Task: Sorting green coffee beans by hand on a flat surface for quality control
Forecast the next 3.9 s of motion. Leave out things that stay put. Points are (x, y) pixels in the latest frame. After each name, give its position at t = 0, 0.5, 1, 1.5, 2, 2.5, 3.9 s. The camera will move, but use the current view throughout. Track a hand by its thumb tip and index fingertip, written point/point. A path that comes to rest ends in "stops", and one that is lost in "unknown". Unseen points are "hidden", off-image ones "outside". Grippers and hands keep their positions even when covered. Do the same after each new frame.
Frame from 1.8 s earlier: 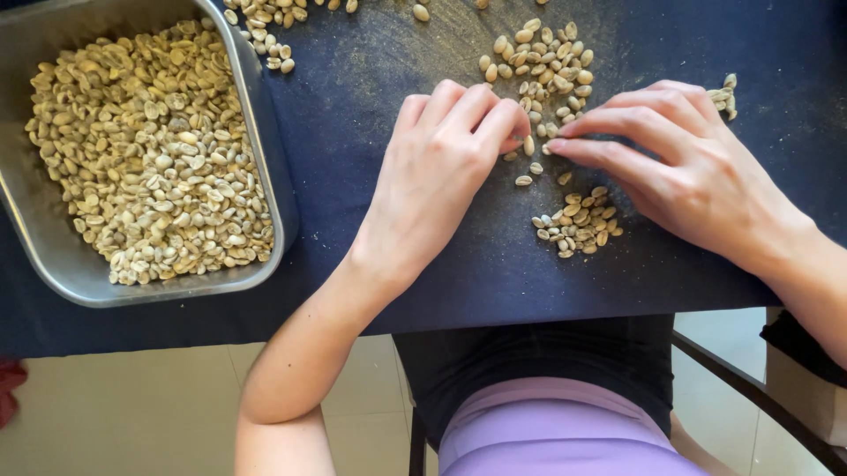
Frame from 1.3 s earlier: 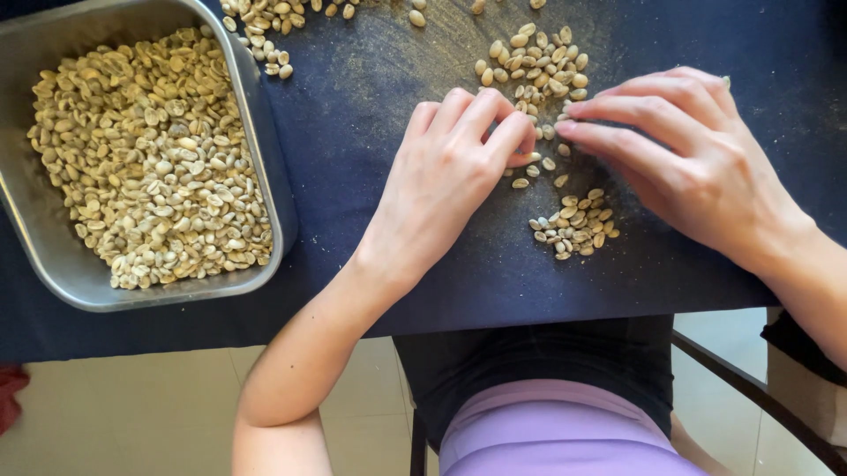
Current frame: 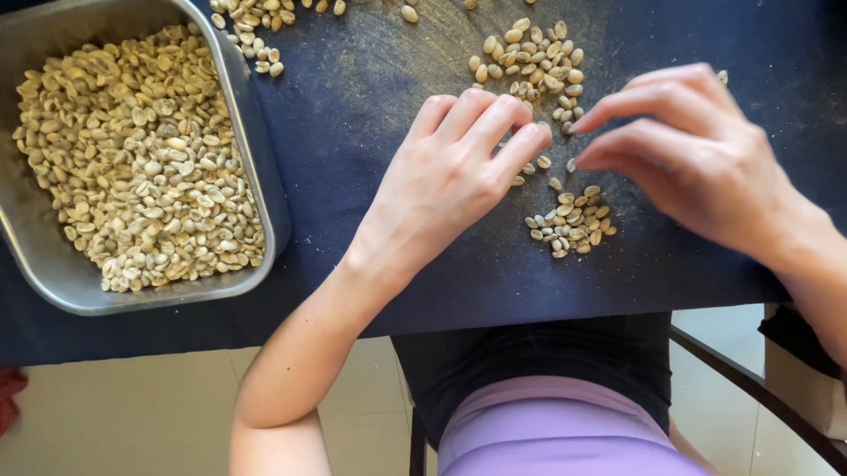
pale green coffee bean: hidden (522, 155) (524, 169) (525, 171) (532, 204) (543, 198) (543, 198)
pale green coffee bean: (517, 181) (517, 181) (515, 185) (514, 196) (520, 216) (525, 215) hidden
left hand: (520, 133)/(533, 141) (510, 162)/(512, 150) (505, 181)/(517, 155) (500, 185)/(530, 160) (510, 221)/(512, 192) (513, 193)/(507, 169) (515, 146)/(540, 125)
right hand: (587, 155)/(582, 155) (582, 164)/(567, 163) (587, 161)/(547, 163) (591, 130)/(567, 122) (588, 132)/(571, 131) (592, 131)/(574, 131) (578, 172)/(581, 165)

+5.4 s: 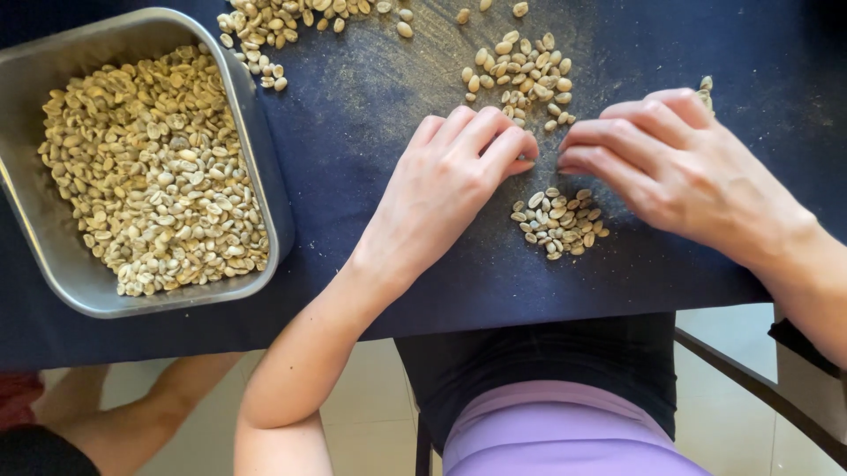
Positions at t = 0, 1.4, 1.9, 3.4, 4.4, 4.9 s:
left hand: (530, 162)/(519, 155) (510, 130)/(515, 124) (518, 136)/(511, 140) (504, 140)/(524, 127) (517, 139)/(514, 132) (522, 141)/(512, 148)
right hand: (593, 162)/(567, 150) (577, 117)/(593, 119) (661, 74)/(668, 83) (587, 173)/(580, 167) (570, 146)/(567, 142) (571, 147)/(573, 145)

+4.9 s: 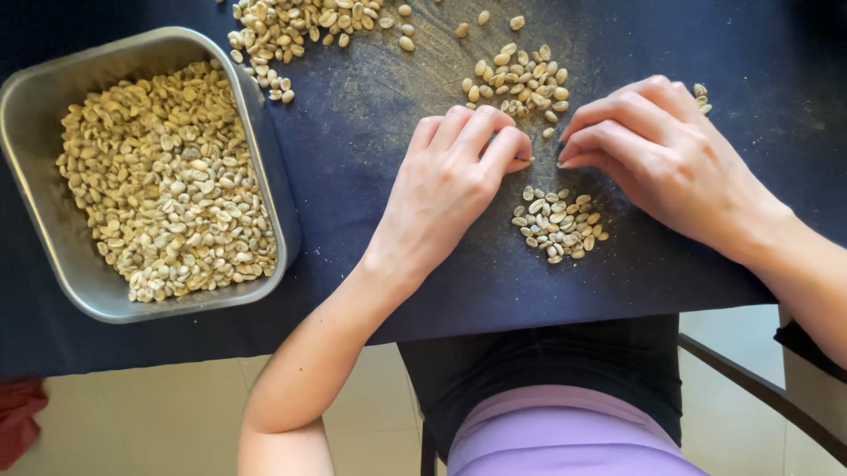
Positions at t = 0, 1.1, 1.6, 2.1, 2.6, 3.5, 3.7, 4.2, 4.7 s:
pale green coffee bean: (548, 132) (559, 158) (560, 160) (556, 166) stops
left hand: (521, 148)/(512, 155) (521, 157)/(510, 152) (505, 157)/(507, 165) (502, 134)/(509, 113) (499, 131)/(502, 118) (500, 131)/(509, 117) (500, 130)/(505, 127) (498, 133)/(500, 144) (554, 173)/(557, 159)
right hand: (569, 153)/(571, 152) (591, 132)/(563, 140) (577, 149)/(578, 148) (578, 166)/(572, 150) (588, 173)/(589, 159) (577, 131)/(580, 131) (576, 140)/(579, 136) (586, 130)/(580, 130) (614, 159)/(586, 157)

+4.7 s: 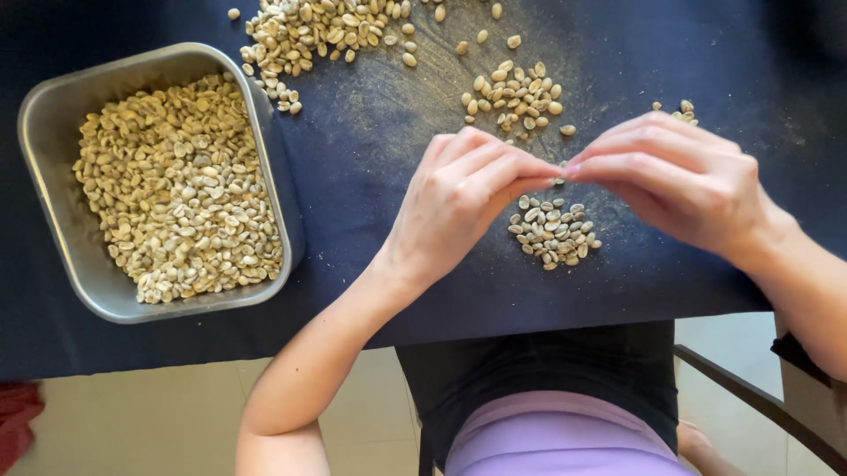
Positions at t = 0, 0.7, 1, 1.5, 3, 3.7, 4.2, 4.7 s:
pale green coffee bean: (568, 130) (555, 131) (564, 153) (564, 171) hidden hidden hidden hidden
left hand: (546, 183)/(549, 170) (500, 139)/(494, 144) (520, 158)/(506, 161) (516, 156)/(506, 155) (518, 163)/(509, 154) (515, 151)/(498, 151) (486, 136)/(496, 128) (484, 131)/(498, 115)
right hand: (602, 171)/(576, 169) (578, 142)/(562, 132) (575, 141)/(575, 145) (580, 156)/(572, 154) (574, 147)/(546, 150) (660, 80)/(657, 93) (600, 165)/(524, 151) (575, 187)/(539, 171)

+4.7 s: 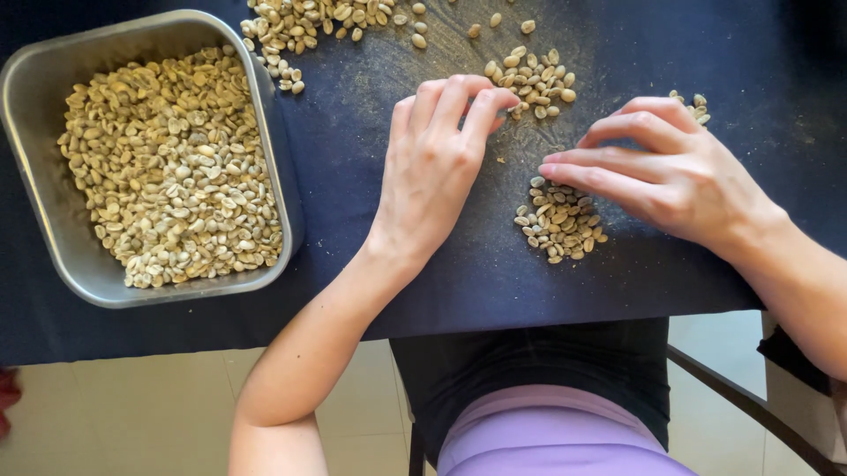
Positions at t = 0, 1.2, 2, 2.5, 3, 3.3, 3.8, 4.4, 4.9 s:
small green coffee bean: hidden hidden (554, 159) (556, 162) (557, 165) (555, 168) (562, 158) (568, 160) (610, 86)
left hand: (492, 118)/(508, 101) (506, 136)/(512, 128) (522, 144)/(517, 143) (515, 136)/(518, 131) (508, 126)/(515, 122) (513, 127)/(511, 121) (515, 125)/(510, 120) (519, 129)/(513, 121) (513, 127)/(515, 126)
right hand: (584, 178)/(548, 160) (554, 166)/(530, 139) (570, 162)/(577, 156) (563, 164)/(565, 160) (573, 174)/(569, 164) (582, 157)/(564, 159) (581, 154)/(578, 143) (582, 158)/(578, 154) (639, 104)/(635, 102)

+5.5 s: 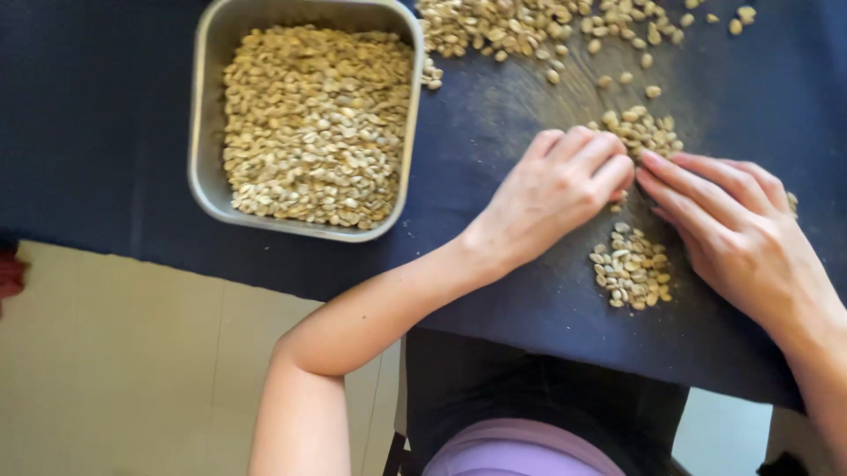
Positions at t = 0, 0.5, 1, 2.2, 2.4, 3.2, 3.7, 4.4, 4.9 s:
left hand: (622, 175)/(617, 171) (687, 201)/(685, 200) (672, 173)/(670, 178) (550, 185)/(535, 167) (548, 177)/(533, 168) (543, 169)/(536, 172) (557, 168)/(557, 164) (563, 164)/(556, 171) (550, 162)/(550, 161)
right hand: (669, 202)/(640, 170) (729, 239)/(706, 210) (713, 212)/(703, 204) (652, 159)/(576, 165) (619, 161)/(566, 170) (631, 170)/(572, 170) (608, 173)/(588, 160) (615, 165)/(599, 155) (619, 170)/(587, 168)

